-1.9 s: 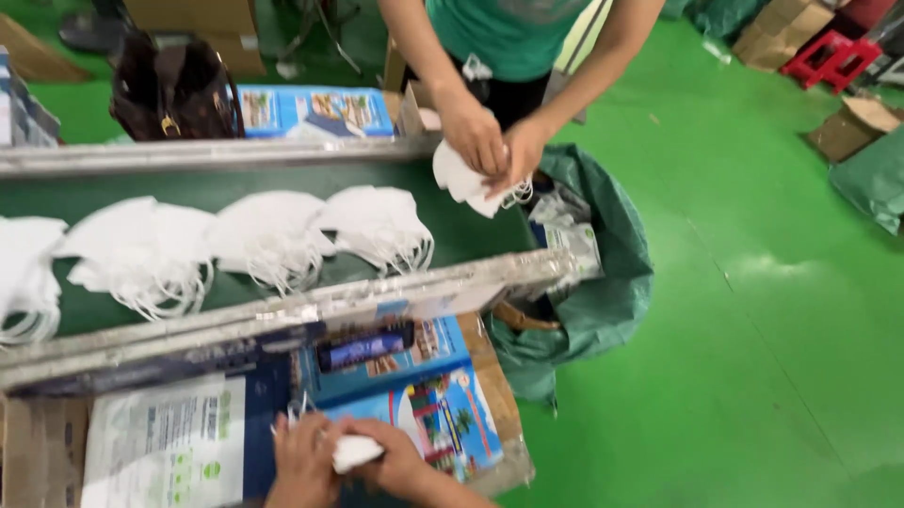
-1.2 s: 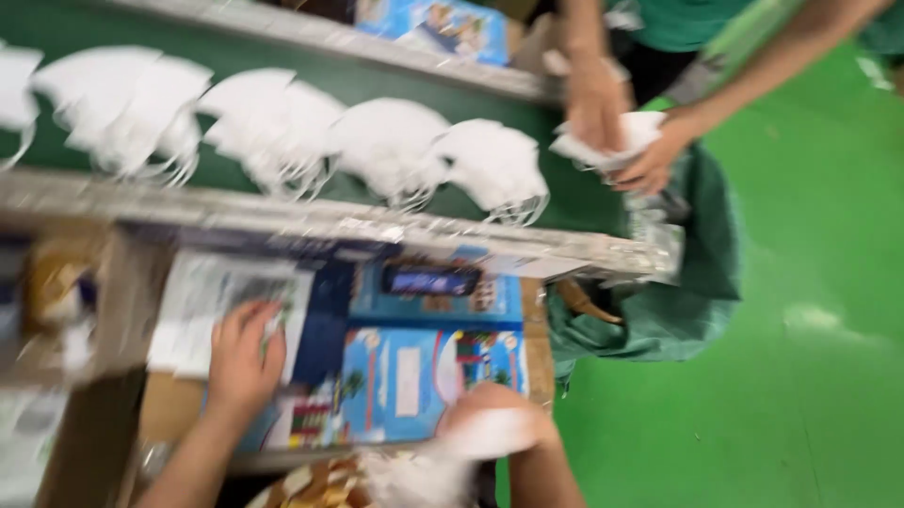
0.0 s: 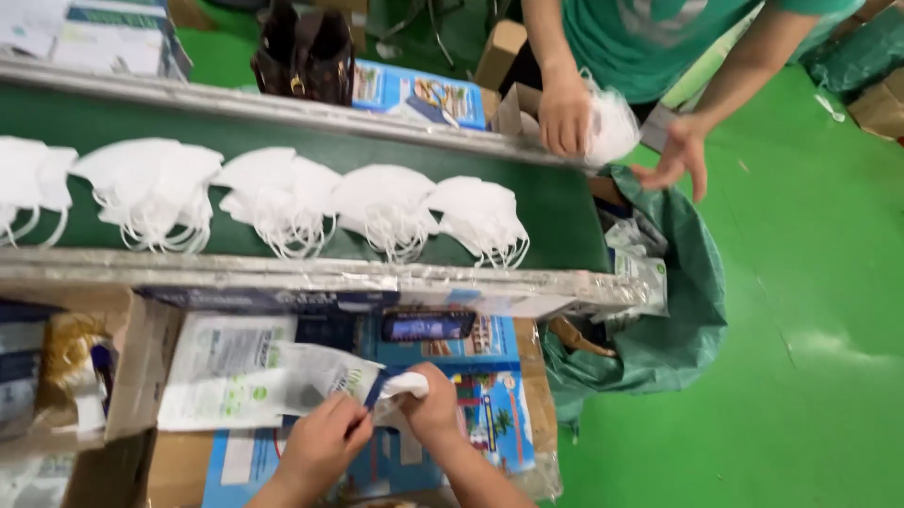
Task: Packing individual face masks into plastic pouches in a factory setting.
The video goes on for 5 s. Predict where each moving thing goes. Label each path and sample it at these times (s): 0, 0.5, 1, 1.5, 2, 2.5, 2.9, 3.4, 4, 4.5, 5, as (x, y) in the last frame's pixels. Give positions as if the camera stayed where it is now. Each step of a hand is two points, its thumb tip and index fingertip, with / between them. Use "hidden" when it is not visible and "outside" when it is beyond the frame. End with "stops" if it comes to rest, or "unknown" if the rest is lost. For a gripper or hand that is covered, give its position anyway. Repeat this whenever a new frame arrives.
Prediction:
stack of white face masks: (401, 392) (381, 419) hidden hidden hidden hidden hidden hidden hidden hidden hidden
stack of white face masks: (477, 216) (477, 216) (477, 216) (477, 216) (491, 224) (476, 379) (403, 397) (382, 411) (425, 407) (384, 409) (395, 389)
white and navy plastic pouch: (328, 381) (349, 444) (360, 397) (388, 461) (641, 285) stops
white and navy plastic pouch: (233, 370) (233, 370) (233, 370) (233, 370) (233, 370) (233, 370) (233, 370) (233, 370) (233, 370) (240, 373) (318, 374)
left hand: (361, 423)/(353, 419) (348, 406)/(341, 400) (350, 388)/(342, 381) (379, 446)/(380, 424) (505, 266)/(490, 218) (435, 391)/(449, 357) (360, 434)/(344, 362) (376, 425)/(372, 372) (310, 394)/(305, 369) (303, 373)/(294, 378) (373, 413)/(364, 410)
right hand: (395, 401)/(398, 390) (375, 455)/(370, 437) unknown

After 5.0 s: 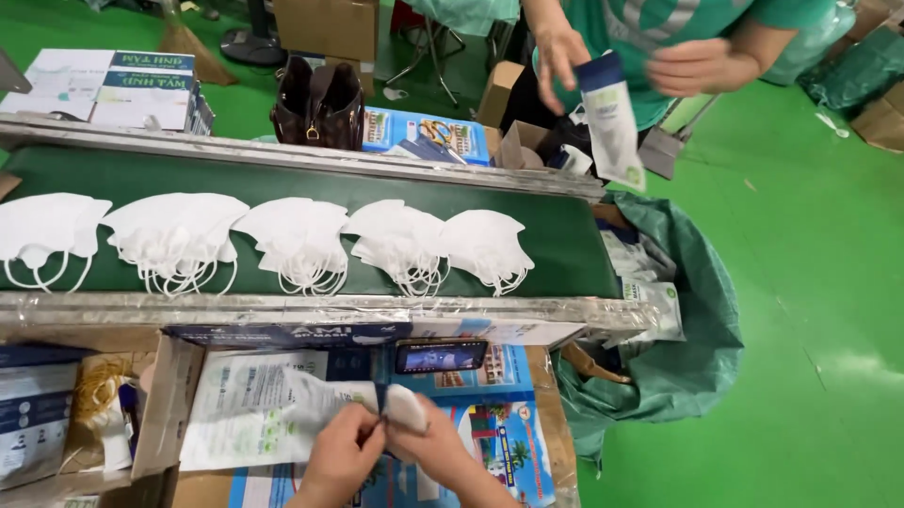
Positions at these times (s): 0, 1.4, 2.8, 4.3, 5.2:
stack of white face masks: (484, 247) (484, 247) (425, 420) (477, 429) (517, 411)
white and navy plastic pouch: (328, 399) (436, 445) hidden hidden hidden
white and navy plastic pouch: (247, 412) (247, 412) (247, 412) (403, 411) (455, 416)
white and navy plastic pouch: hidden hidden hidden (305, 428) (267, 433)
left hand: (386, 435)/(376, 433) (430, 421)/(427, 411) (408, 447)/(422, 382) (453, 443)/(445, 443) (332, 459)/(357, 436)
right hand: (395, 430)/(400, 417) (460, 439)/(462, 437) (423, 452)/(450, 387) (472, 448)/(467, 435) (489, 431)/(483, 415)

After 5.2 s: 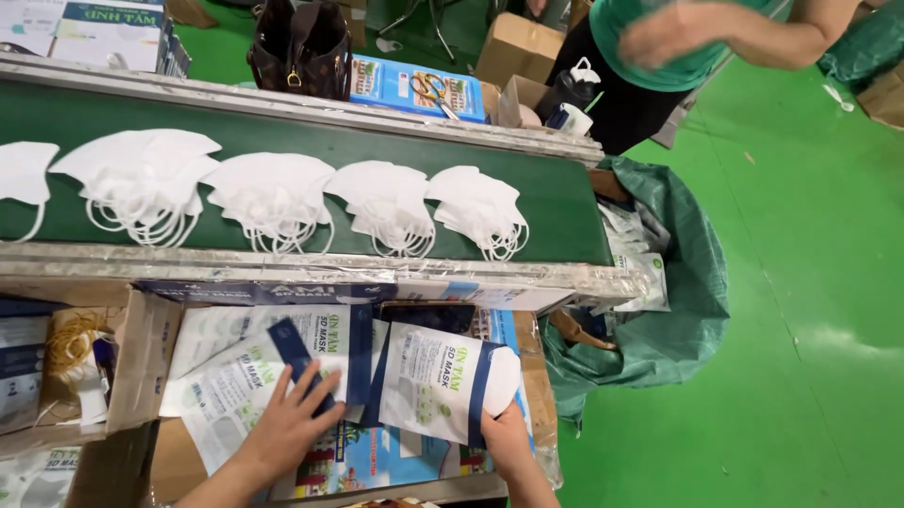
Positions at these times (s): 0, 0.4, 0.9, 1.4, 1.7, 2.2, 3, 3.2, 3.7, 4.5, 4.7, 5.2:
stack of white face masks: (500, 381) (480, 385) (433, 407) hidden hidden hidden hidden hidden hidden hidden hidden hidden
stack of white face masks: (477, 206) (477, 206) (477, 206) (477, 206) (477, 206) (476, 210) (440, 399) (447, 391) (446, 441) (367, 440) (419, 401) (448, 386)
white and navy plastic pouch: (438, 384) (421, 395) (397, 442) (396, 442) (409, 440) (601, 264) hidden hidden hidden hidden hidden hidden
white and navy plastic pouch: (247, 395) (243, 391) (251, 386) (251, 386) (251, 386) (251, 386) (251, 386) (251, 386) (251, 386) (307, 372) (285, 366) (376, 354)
left hand: (314, 422)/(340, 400) (344, 436)/(357, 387) (405, 395)/(402, 389) (419, 401)/(411, 390) (427, 408)/(421, 401) (493, 247)/(484, 205) (412, 409)/(418, 339) (423, 416)/(439, 370) (362, 417)/(370, 381) (353, 414)/(346, 408) (345, 394)/(337, 391) (407, 402)/(399, 397)
right hand: (471, 400)/(466, 384) (456, 413)/(453, 394) (439, 435)/(424, 418) (433, 422)/(435, 394) (447, 415)/(443, 410) (502, 394)/(489, 380) (449, 423)/(474, 371) (440, 426)/(479, 371) (460, 438)/(454, 428) (394, 439)/(392, 403) (423, 413)/(423, 394) (433, 391)/(442, 379)

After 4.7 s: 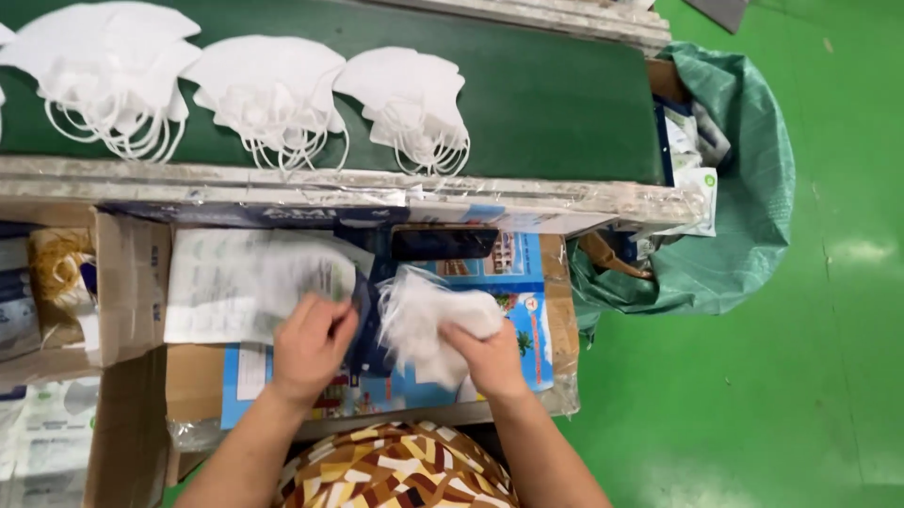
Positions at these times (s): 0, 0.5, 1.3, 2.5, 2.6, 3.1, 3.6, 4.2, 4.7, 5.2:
stack of white face masks: (438, 325) (469, 310) hidden hidden hidden hidden hidden hidden hidden hidden
stack of white face masks: (405, 102) (405, 102) (405, 102) (529, 120) (426, 149) (91, 347) (133, 340) (442, 407) (420, 380) (294, 402)
white and navy plastic pouch: (290, 289) (396, 285) (457, 332) hidden hidden hidden hidden hidden hidden hidden
white and navy plastic pouch: hidden hidden hidden (423, 322) (398, 314) (374, 288) (445, 297) (492, 282) (474, 305) (441, 305)
left hand: (359, 310)/(351, 307) (426, 323)/(417, 317) (436, 303)/(430, 295) (493, 155)/(493, 117) (393, 191)/(391, 159) (95, 390)/(70, 365) (126, 386)/(103, 350) (410, 412)/(430, 393) (396, 385)/(410, 347) (265, 412)/(283, 380)
right hand: (441, 335)/(441, 314) (453, 311)/(463, 299) (465, 349)/(464, 324) (406, 383)/(411, 337) (411, 368)/(409, 343) (349, 323)/(337, 304) (439, 342)/(434, 320) (516, 320)/(498, 320) (490, 354)/(489, 327) (432, 352)/(432, 315)

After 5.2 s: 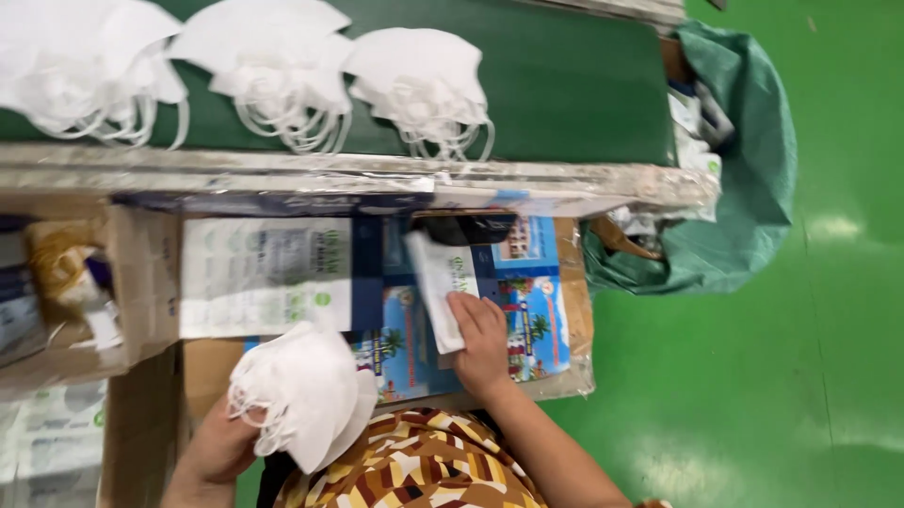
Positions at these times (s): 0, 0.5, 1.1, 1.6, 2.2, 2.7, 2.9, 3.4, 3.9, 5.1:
stack of white face masks: (304, 392) (248, 396) (437, 324) (441, 321) (477, 305) (396, 326) (452, 284) (438, 301) hidden hidden
stack of white face masks: (420, 83) (420, 83) (420, 83) (420, 83) (420, 83) (420, 83) (420, 83) (420, 83) (420, 83) (560, 149)
white and navy plastic pouch: (452, 289) (269, 280) (266, 305) (266, 305) (266, 305) (341, 265) (372, 282) (401, 349) (428, 362) (720, 168)
left hand: (276, 405)/(290, 371) (215, 423)/(214, 388) (414, 359)/(408, 275) (426, 340)/(444, 283) (328, 278)/(319, 252) (388, 315)/(383, 310) (410, 323)/(398, 320) (408, 299)/(404, 297) (436, 324)/(434, 311) (519, 169)/(527, 140)
right hand: (443, 336)/(442, 300) (279, 334)/(274, 269) (439, 347)/(465, 290) (422, 342)/(428, 304) (475, 308)/(474, 295) (416, 331)/(419, 291) (430, 292)/(441, 282) (445, 333)/(435, 316) (449, 327)/(450, 297) (565, 282)/(578, 243)

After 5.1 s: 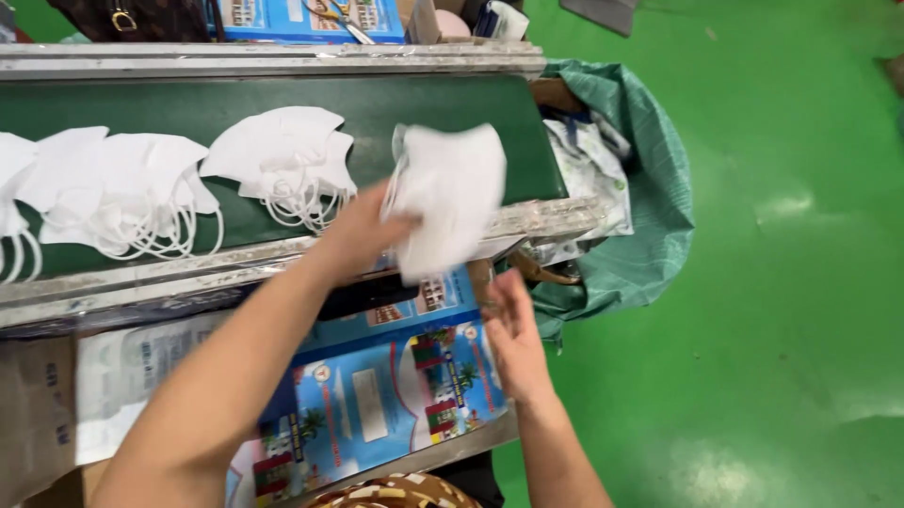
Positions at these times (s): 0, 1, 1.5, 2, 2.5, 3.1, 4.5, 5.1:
stack of white face masks: (445, 198) (355, 417) (300, 400) (356, 443) (331, 397) (267, 489) (333, 415) hidden
white and navy plastic pouch: (141, 374) (141, 374) (141, 374) (141, 374) (141, 374) (147, 406) (287, 459) (312, 440)
left hand: (414, 223)/(418, 194) (284, 377)/(274, 341) (257, 356)/(243, 356) (376, 416)/(351, 394) (237, 382)/(226, 360) (262, 372)/(252, 369) (322, 378)/(320, 380) (334, 401)/(334, 386)
right hand: (484, 319)/(491, 278) (410, 373)/(398, 364) (379, 381)/(371, 356) (419, 391)/(415, 377) (398, 392)/(408, 345) (347, 430)/(335, 404) (373, 417)/(352, 400) (366, 422)/(358, 411)

